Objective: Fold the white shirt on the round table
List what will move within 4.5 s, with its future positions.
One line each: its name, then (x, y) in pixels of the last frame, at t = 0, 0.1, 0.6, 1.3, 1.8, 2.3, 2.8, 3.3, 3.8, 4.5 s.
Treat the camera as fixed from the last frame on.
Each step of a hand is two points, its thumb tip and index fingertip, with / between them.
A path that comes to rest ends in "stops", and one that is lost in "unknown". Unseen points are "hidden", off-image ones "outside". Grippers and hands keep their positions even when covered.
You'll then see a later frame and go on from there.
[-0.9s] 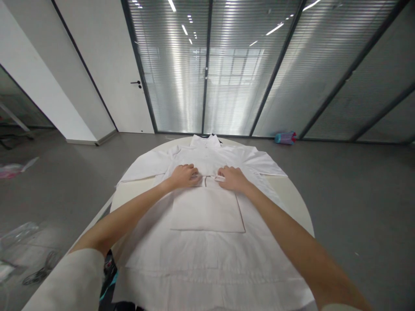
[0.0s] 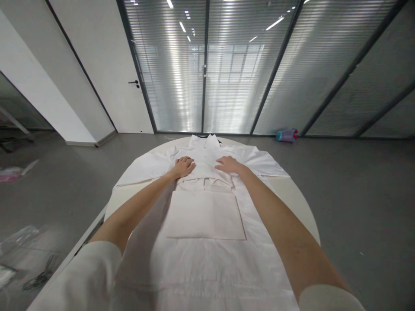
folded white shirt: (205, 200) (205, 200) (205, 203) (207, 214) (203, 209) (203, 209) (203, 209) (196, 200) (198, 203) (287, 193)
left hand: (193, 164)/(193, 161) (191, 165)/(191, 162) (181, 180)/(185, 174) (183, 233)/(186, 225) (205, 223)/(207, 195) (204, 220)/(206, 195) (191, 206)/(194, 186) (188, 219)/(194, 203) (183, 219)/(192, 218) (230, 210)/(232, 203)
right hand: (216, 167)/(216, 161) (217, 167)/(216, 160) (229, 176)/(223, 171) (236, 227)/(227, 225) (201, 209)/(205, 189) (205, 209)/(208, 189) (191, 198)/(197, 181) (198, 187)/(201, 183) (196, 191)/(196, 184) (295, 191)/(298, 194)

